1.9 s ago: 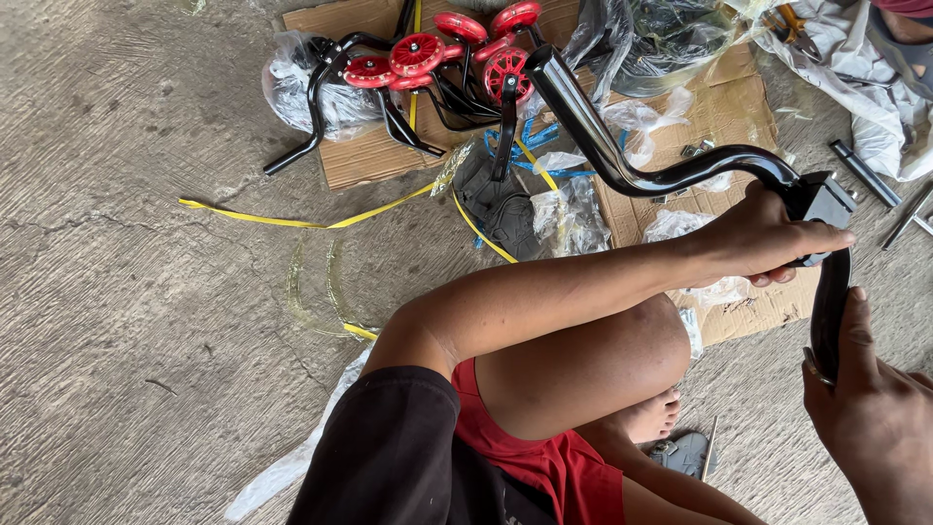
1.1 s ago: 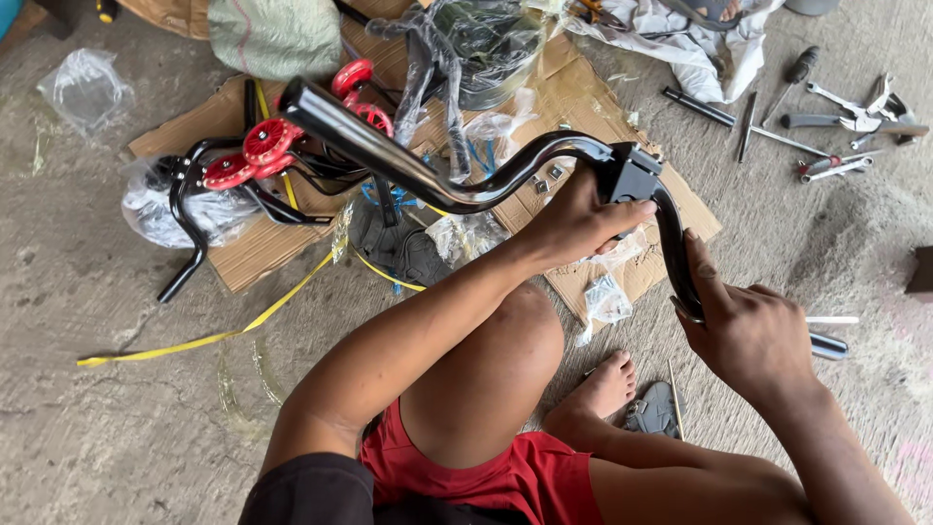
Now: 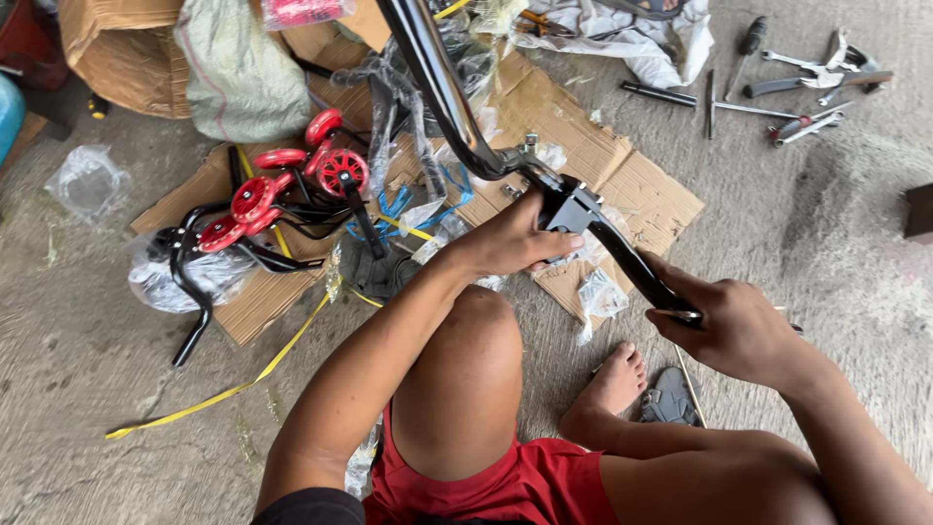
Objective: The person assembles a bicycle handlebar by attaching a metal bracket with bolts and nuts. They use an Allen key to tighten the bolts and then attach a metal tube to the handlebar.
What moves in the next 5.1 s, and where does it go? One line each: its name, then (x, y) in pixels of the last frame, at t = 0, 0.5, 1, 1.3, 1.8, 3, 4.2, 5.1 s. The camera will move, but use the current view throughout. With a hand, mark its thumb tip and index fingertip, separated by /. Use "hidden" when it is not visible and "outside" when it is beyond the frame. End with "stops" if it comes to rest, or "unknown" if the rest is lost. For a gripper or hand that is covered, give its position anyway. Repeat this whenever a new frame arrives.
black handlebar with stem clamp: (570, 207) (561, 200) (570, 226) (552, 221) (559, 223) (612, 212) (521, 226) (520, 241)
long silver Allen key: (697, 315) (703, 317) (609, 337) (593, 329) (586, 332) (696, 239) (789, 215) (717, 315)
left hand: (579, 243)/(576, 224) (573, 240)/(567, 203) (555, 271)/(582, 212) (551, 264)/(571, 201) (563, 261)/(574, 206) (612, 243)/(623, 264) (513, 227)/(528, 265) (528, 255)/(517, 243)
right hand: (649, 320)/(638, 252) (632, 322)/(637, 244) (584, 365)/(579, 366) (566, 339)/(564, 350) (565, 336)/(564, 332) (704, 240)/(718, 219) (634, 269)/(664, 254) (583, 320)/(600, 302)

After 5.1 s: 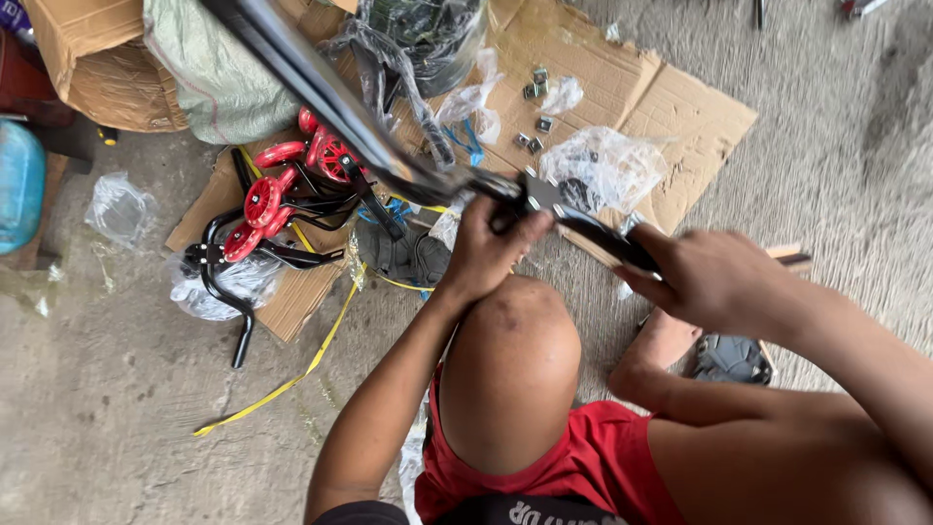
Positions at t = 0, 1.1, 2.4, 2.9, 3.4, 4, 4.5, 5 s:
black handlebar with stem clamp: (534, 198) (502, 192) (617, 196) (730, 207) (641, 115) (621, 93) (732, 86) (784, 91)
black handlebar with stem clamp: (203, 255) (203, 255) (203, 255) (203, 255) (172, 246) (355, 101) (545, 88) outside
long silver Allen key: (780, 251) (715, 208) hidden hidden hidden (714, 150) (798, 166) (829, 168)
left hand: (543, 214)/(531, 201) (516, 185)/(511, 193) (474, 239)/(463, 224) (259, 285)/(208, 294) (217, 275)/(235, 282) (354, 207)/(350, 224) (480, 207)/(453, 200) (622, 171)/(583, 141)
right hand: (616, 277)/(635, 252) (581, 235)/(605, 222) (688, 231)/(716, 230) (763, 233)/(815, 233) (691, 162)/(719, 185) (690, 146)/(681, 182) (771, 154)/(749, 190) (794, 146)/(775, 178)

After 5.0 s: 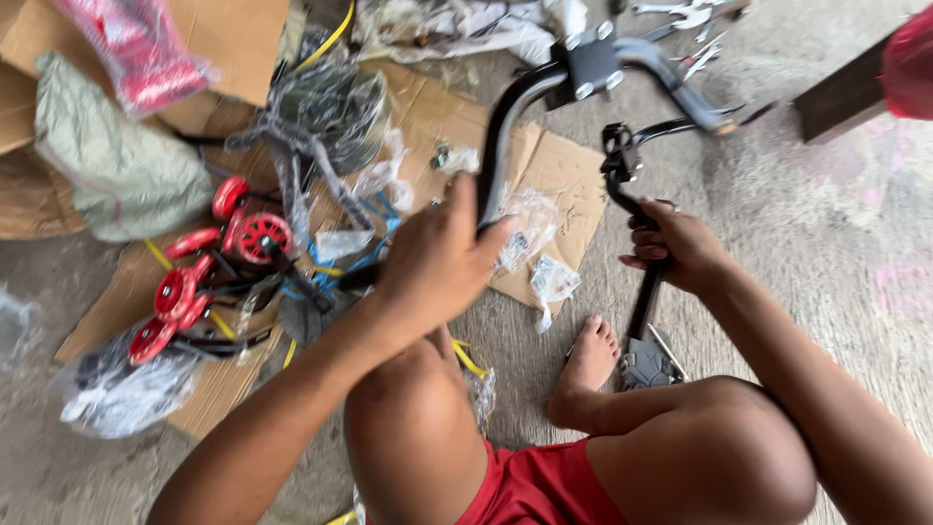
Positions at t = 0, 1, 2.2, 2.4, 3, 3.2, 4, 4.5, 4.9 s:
black handlebar with stem clamp: (620, 152) (598, 171) (590, 171) (600, 144) (592, 143) (590, 142) (597, 202) (587, 240) (589, 238)
black handlebar with stem clamp: (589, 64) (571, 19) (475, 102) (484, 112) (497, 119) (495, 120) (521, 155) (548, 173) (548, 174)
long silver Allen key: (665, 204) (644, 218) (643, 217) (653, 206) (648, 205) (646, 206) (815, 241) hidden hidden
left hand: (506, 224)/(472, 204) (609, 207)/(582, 192) (516, 160)/(509, 184) (515, 166)/(505, 189) (522, 173)/(512, 194) (519, 173)/(508, 194) (490, 198)/(485, 214) (519, 221)/(500, 237) (525, 229)/(505, 241)
right hand: (638, 191)/(631, 216) (617, 205)/(618, 229) (616, 204)/(605, 234) (625, 194)/(614, 228) (619, 197)/(611, 232) (618, 198)/(611, 232) (671, 257)/(709, 255) (667, 264)/(716, 267) (665, 266)/(712, 261)

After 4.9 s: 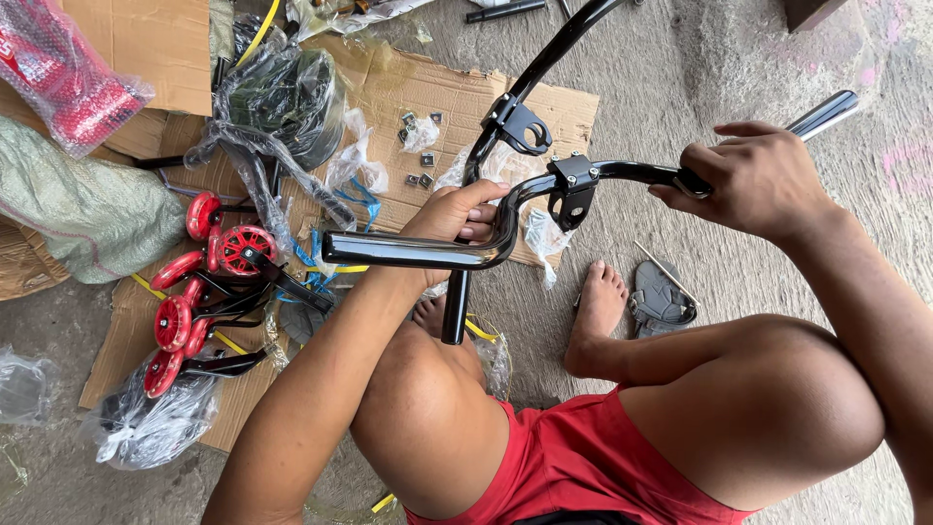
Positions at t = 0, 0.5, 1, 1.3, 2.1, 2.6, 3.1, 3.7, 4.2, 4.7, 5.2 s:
black handlebar with stem clamp: (573, 182) (571, 183) (571, 183) (572, 184) (567, 197) (571, 291) (560, 285) (508, 257) (470, 224) (449, 230) (437, 262)
black handlebar with stem clamp: (515, 122) (513, 122) (511, 122) (511, 123) (517, 146) (525, 256) (515, 269) (503, 256) stops
long silver Allen key: hidden hidden hidden hidden hidden hidden hidden hidden hidden (549, 269) (534, 212)
left hand: (503, 186)/(484, 204) (504, 193)/(488, 205) (504, 194)/(486, 207) (503, 195)/(490, 208) (495, 205)/(483, 216) (496, 284)/(484, 286) (481, 292)/(475, 299) (497, 297)/(493, 255) (484, 261)/(483, 239) (471, 257)/(459, 248) (465, 283)/(463, 276)
right hand: (657, 196)/(705, 180) (656, 196)/(705, 182) (659, 196)/(701, 179) (657, 197)/(700, 179) (648, 211)/(700, 198) (637, 293)/(666, 280) (621, 300)/(661, 298) (580, 267)/(624, 253) (556, 287)/(560, 296) (540, 281)/(537, 262) (504, 206)/(513, 217)

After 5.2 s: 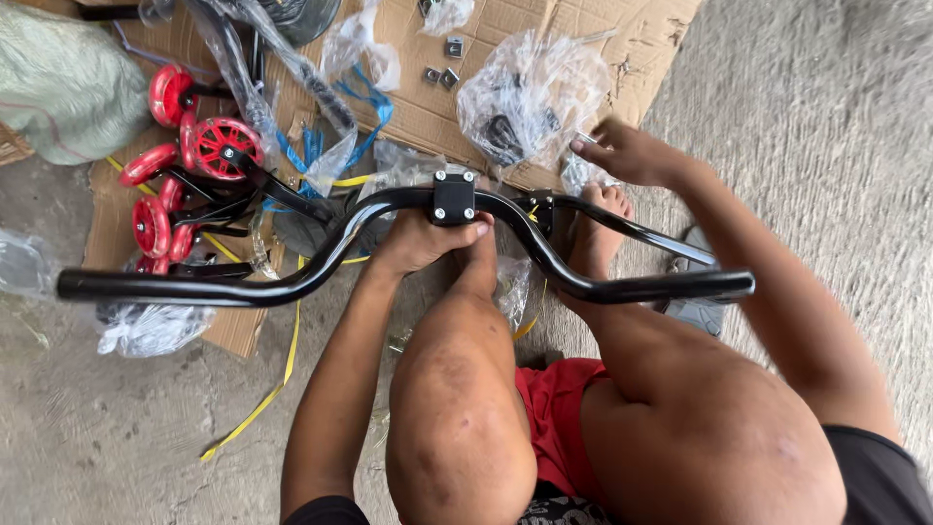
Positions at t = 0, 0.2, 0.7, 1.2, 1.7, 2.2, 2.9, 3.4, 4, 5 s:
black handlebar with stem clamp: (453, 198) (477, 207) (508, 217) (489, 179) (496, 227) (455, 150) (496, 128) (550, 162) (568, 183) (556, 173)
long silver Allen key: (588, 143) (620, 154) stops
left hand: (484, 230)/(484, 218) (496, 238)/(490, 207) (511, 251)/(513, 204) (532, 216)/(523, 225) (520, 285)/(516, 250) (481, 196)/(469, 152) (525, 175)/(533, 148) (562, 237)/(571, 219) (577, 246)/(583, 189) (478, 243)/(458, 202)
right hand: (550, 137)/(559, 144) (590, 304)/(538, 295) (547, 314)/(582, 315) (562, 127)/(580, 117) (653, 193)/(633, 175) (626, 202)/(623, 198) (711, 111)/(773, 17) (673, 151)/(682, 154) (631, 155)/(638, 159) (654, 225)/(677, 229)

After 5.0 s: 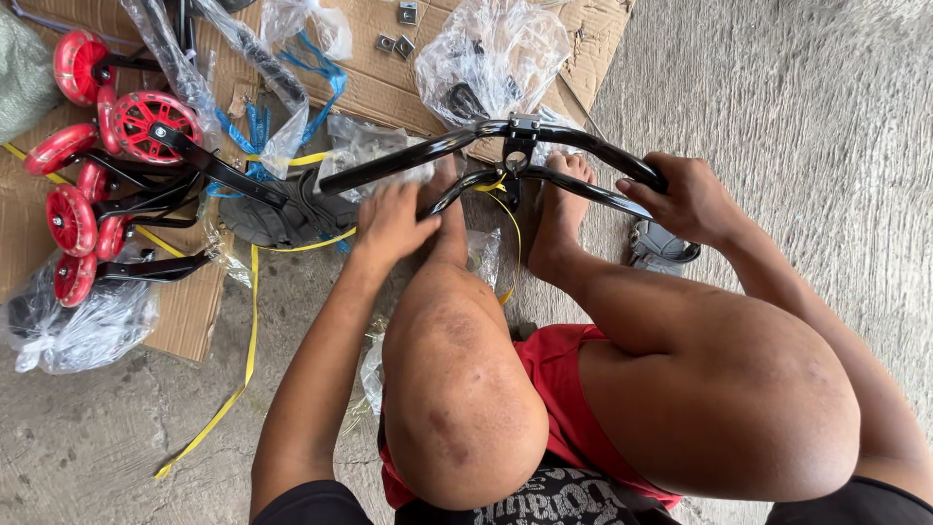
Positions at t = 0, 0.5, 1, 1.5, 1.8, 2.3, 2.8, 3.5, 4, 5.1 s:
black handlebar with stem clamp: (520, 137) (585, 121) (649, 73) (639, 87) (643, 88) (653, 90) (671, 67) (731, 24) outside (546, 86)
black handlebar with stem clamp: (510, 179) (512, 189) (546, 133) (530, 131) (531, 130) (535, 133) (526, 117) (559, 116) (540, 115) (460, 25)
left hand: (445, 214)/(422, 173) (468, 235)/(446, 210) (513, 243)/(490, 204) (516, 248)/(492, 230) (517, 252)/(492, 231) (513, 251)/(494, 228) (510, 242)/(489, 222) (451, 212)/(441, 211) (458, 245)/(439, 224) (364, 204)/(356, 216)
right hand: (618, 183)/(639, 187) (707, 164)/(720, 175) (770, 139)/(784, 149) (760, 148)/(776, 156) (758, 149)/(771, 156) (768, 152)/(780, 162) (778, 139)/(794, 164) (829, 129)/(838, 169) (775, 87)/(776, 108) (573, 198)/(583, 172)

